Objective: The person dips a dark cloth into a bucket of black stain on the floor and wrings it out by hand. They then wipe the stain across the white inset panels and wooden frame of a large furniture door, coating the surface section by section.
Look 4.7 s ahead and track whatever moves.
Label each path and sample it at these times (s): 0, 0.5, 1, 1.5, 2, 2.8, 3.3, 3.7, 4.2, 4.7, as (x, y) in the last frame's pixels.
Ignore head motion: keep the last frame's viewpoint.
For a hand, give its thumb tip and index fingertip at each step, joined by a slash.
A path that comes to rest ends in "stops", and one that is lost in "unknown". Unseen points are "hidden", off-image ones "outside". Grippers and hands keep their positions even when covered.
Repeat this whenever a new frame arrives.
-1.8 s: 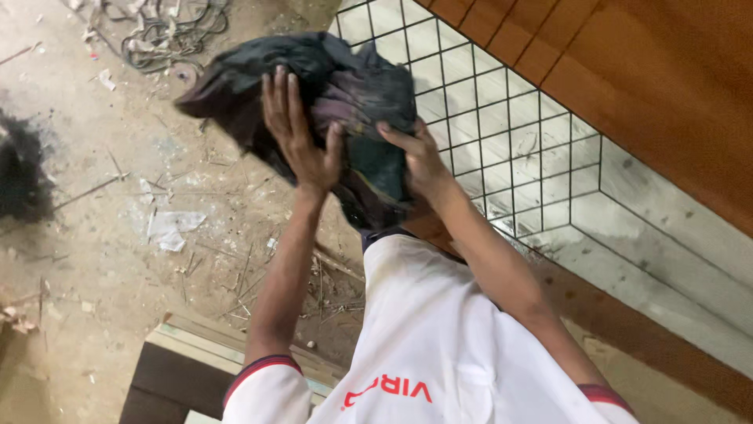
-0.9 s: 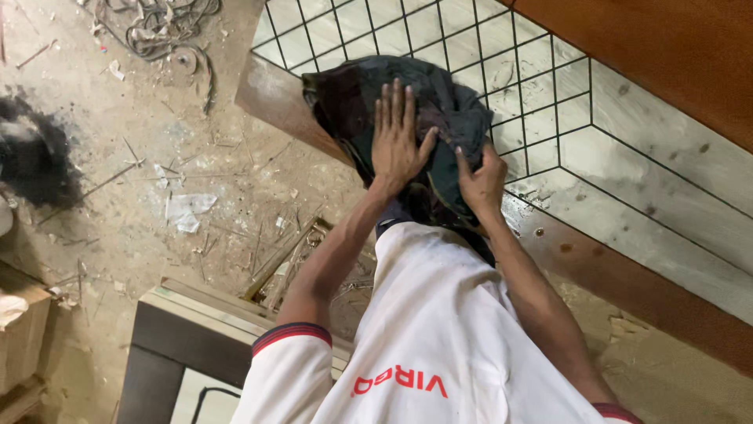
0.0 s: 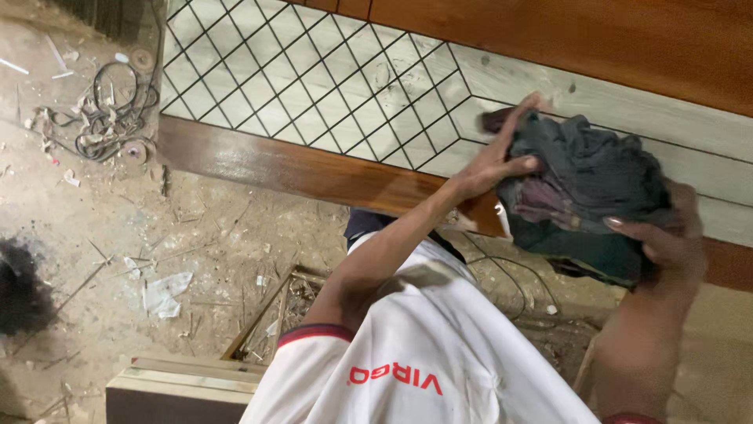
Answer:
dark cloth: (582, 194) (596, 152) (564, 184) (547, 182) (432, 130) (342, 126) (274, 74) (213, 41) (468, 97) (245, 105)
left hand: (533, 165)/(538, 103) (686, 272)/(685, 233) (590, 135)/(579, 67) (566, 203)/(576, 169) (182, 138)/(186, 131) (177, 151)/(183, 156) (177, 151)/(184, 155) (170, 151)/(179, 157) (175, 157)/(182, 162) (159, 148)/(172, 155)
right hand: (616, 218)/(619, 189) (639, 219)/(670, 201) (574, 223)/(598, 200) (564, 203)/(560, 170) (415, 154)/(417, 117) (353, 159)/(321, 127) (275, 108)/(259, 69) (227, 56)/(178, 23) (465, 115)/(474, 99) (268, 133)/(241, 102)

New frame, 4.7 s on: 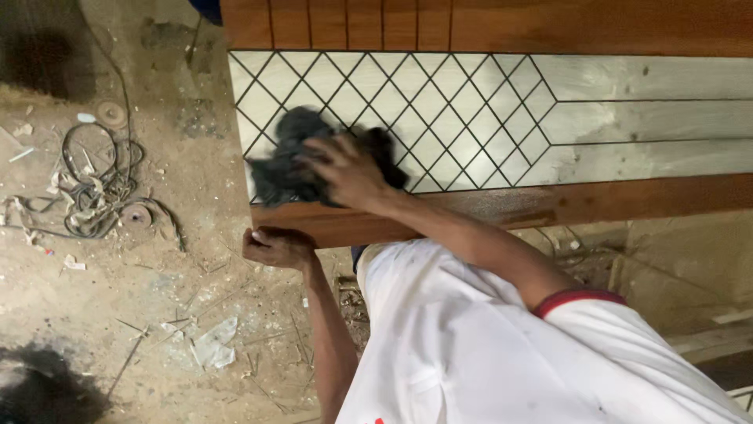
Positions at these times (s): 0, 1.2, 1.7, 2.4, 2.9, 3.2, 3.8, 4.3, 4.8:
dark cloth: (318, 159) (260, 206) (461, 216) (337, 199) (617, 175) (625, 144) (467, 84) (705, 107) (533, 86)
left hand: (247, 230)/(249, 229) (195, 286)/(205, 255) (194, 257)/(202, 247) (249, 273)/(265, 267) (305, 251)/(313, 250) (346, 278)/(351, 275) (363, 257)/(365, 251) (431, 258)/(425, 253) (425, 265)/(421, 259)
right hand: (344, 180)/(316, 158) (283, 223)/(254, 207) (463, 229)/(468, 214) (343, 215)/(319, 191) (609, 179)/(624, 166) (619, 139)/(634, 121) (463, 97)/(457, 67) (705, 97)/(713, 92) (513, 112)/(521, 68)

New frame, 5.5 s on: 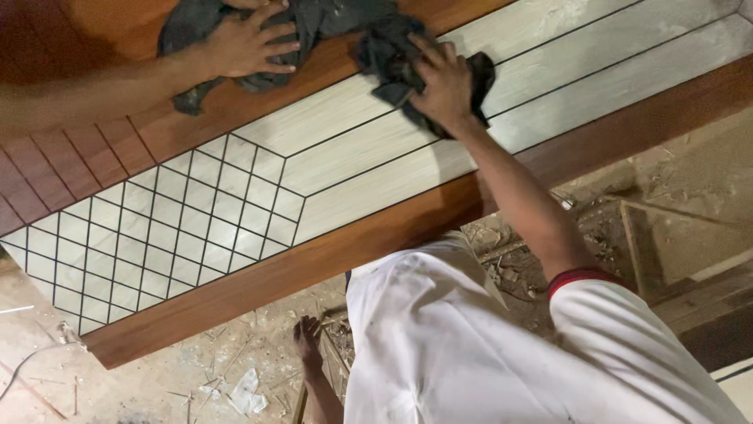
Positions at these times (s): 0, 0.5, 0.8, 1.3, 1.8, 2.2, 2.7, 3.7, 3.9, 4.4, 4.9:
dark cloth: (418, 71) (345, 144) (297, 193) (463, 112) (394, 183) (342, 236) (647, 101) (368, 109) (291, 154) (451, 44) (357, 138)
left hand: (297, 304)/(305, 298) (351, 322)/(348, 309) (348, 325)/(350, 320) (323, 311)/(324, 302) (366, 309)/(367, 304) (351, 317)/(353, 310) (353, 293)/(354, 288) (371, 306)/(372, 302) (346, 307)/(347, 295) (346, 291)/(350, 285) (387, 298)/(390, 293)

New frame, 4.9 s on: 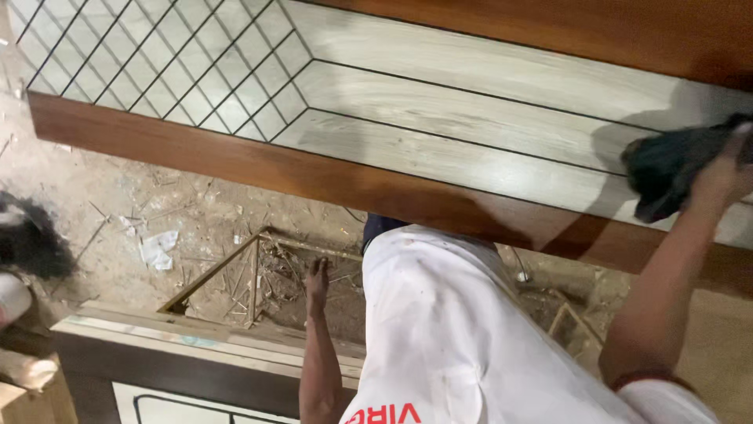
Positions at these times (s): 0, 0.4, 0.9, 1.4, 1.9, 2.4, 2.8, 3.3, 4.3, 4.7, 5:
dark cloth: (392, 90) (290, 108) (462, 139) (746, 187) (515, 169) (722, 205) (540, 113) outside outside (625, 226) outside
left hand: (327, 243)/(332, 241) (306, 258)/(310, 254) (320, 248)/(326, 237) (373, 244)/(374, 243) (388, 245)/(389, 240) (379, 226)/(382, 221) (411, 232)/(407, 226) (487, 253)/(480, 246) (503, 256)/(496, 245) (489, 267)/(482, 261) (524, 253)/(514, 246)

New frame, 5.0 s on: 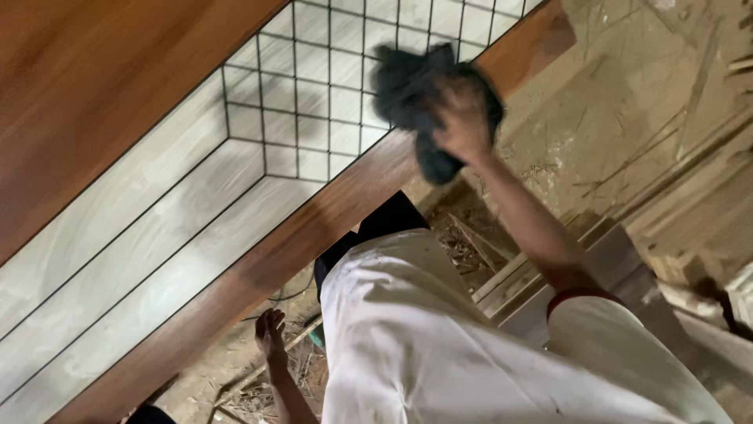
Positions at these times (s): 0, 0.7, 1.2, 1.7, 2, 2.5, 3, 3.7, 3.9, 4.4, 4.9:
dark cloth: (433, 104) (350, 35) (200, 148) outside outside (357, 111) outside (305, 147) (372, 91) outside (532, 54)
left hand: (266, 301)/(270, 293) (326, 296)/(326, 288) (340, 300)/(341, 296) (317, 271)/(321, 263) (356, 270)/(359, 266) (360, 278)/(362, 275) (347, 281)/(347, 273) (92, 326)/(70, 296) (200, 272)/(183, 250) (382, 259)/(386, 247) (481, 221)/(469, 220)
right hand: (431, 127)/(423, 97) (371, 58)/(371, 10) (212, 162)/(178, 157) outside outside (372, 128)/(355, 122) (487, 22)/outside (331, 171)/(294, 155) (385, 117)/(361, 90) outside (507, 76)/(494, 59)

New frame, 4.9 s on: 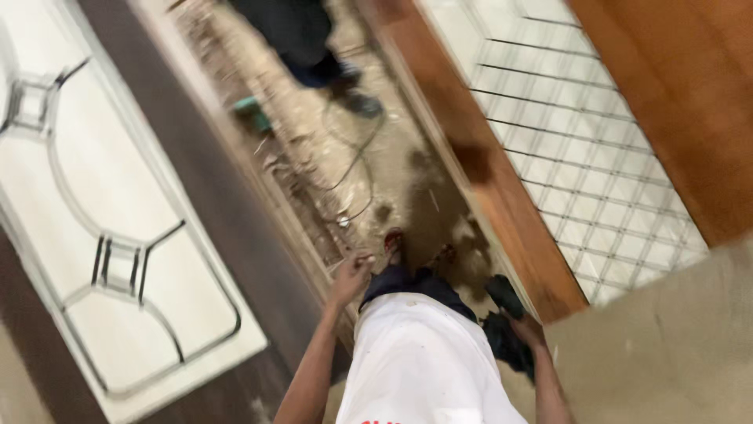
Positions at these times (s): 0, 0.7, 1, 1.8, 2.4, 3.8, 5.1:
dark cloth: (508, 330) (504, 319) (472, 318) outside outside outside outside
left hand: (370, 259)/(370, 252) (353, 350)/(349, 343) outside outside outside outside (40, 295)/(67, 279)
right hand: (494, 305)/(506, 300) (491, 323)/(495, 309) (453, 312)/(458, 307) outside outside outside outside

